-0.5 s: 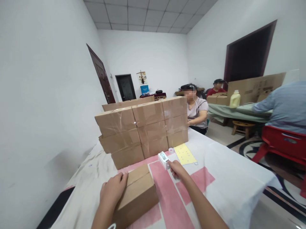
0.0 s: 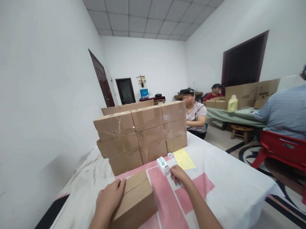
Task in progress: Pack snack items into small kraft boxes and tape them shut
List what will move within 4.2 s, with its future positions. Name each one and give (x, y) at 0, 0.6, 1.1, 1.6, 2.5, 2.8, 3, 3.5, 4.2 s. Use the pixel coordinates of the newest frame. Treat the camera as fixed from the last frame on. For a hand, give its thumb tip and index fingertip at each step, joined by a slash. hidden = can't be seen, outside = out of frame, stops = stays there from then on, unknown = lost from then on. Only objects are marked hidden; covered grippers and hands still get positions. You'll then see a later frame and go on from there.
small kraft box: (134, 199) (134, 199) (134, 199) (134, 199) (134, 199) (134, 200) (139, 204) (165, 228) outside
left hand: (123, 180)/(123, 188) (123, 180)/(123, 187) (123, 180)/(126, 183) (122, 183)/(126, 184) (124, 180)/(123, 191) (123, 182)/(125, 186) (127, 182)/(126, 191) (151, 184)/(146, 195) (151, 185)/(146, 189)
right hand: (171, 173)/(171, 176) (167, 169)/(170, 176) (168, 173)/(168, 178) (166, 171)/(168, 178) (168, 177)/(167, 181) (168, 177)/(169, 179) (166, 170)/(169, 176) (179, 176)/(186, 185) (189, 158)/(195, 167)

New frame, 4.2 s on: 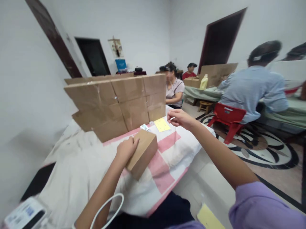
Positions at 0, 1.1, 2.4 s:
small kraft box: (142, 152) (135, 155) (152, 156)
left hand: (137, 139)/(133, 143) (138, 140)/(132, 142) (134, 145)/(135, 142)

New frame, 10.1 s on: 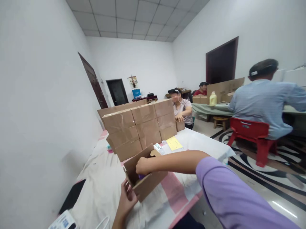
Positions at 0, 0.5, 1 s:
left hand: (138, 192)/(129, 179) (137, 191)/(127, 178) (132, 179)/(128, 170)

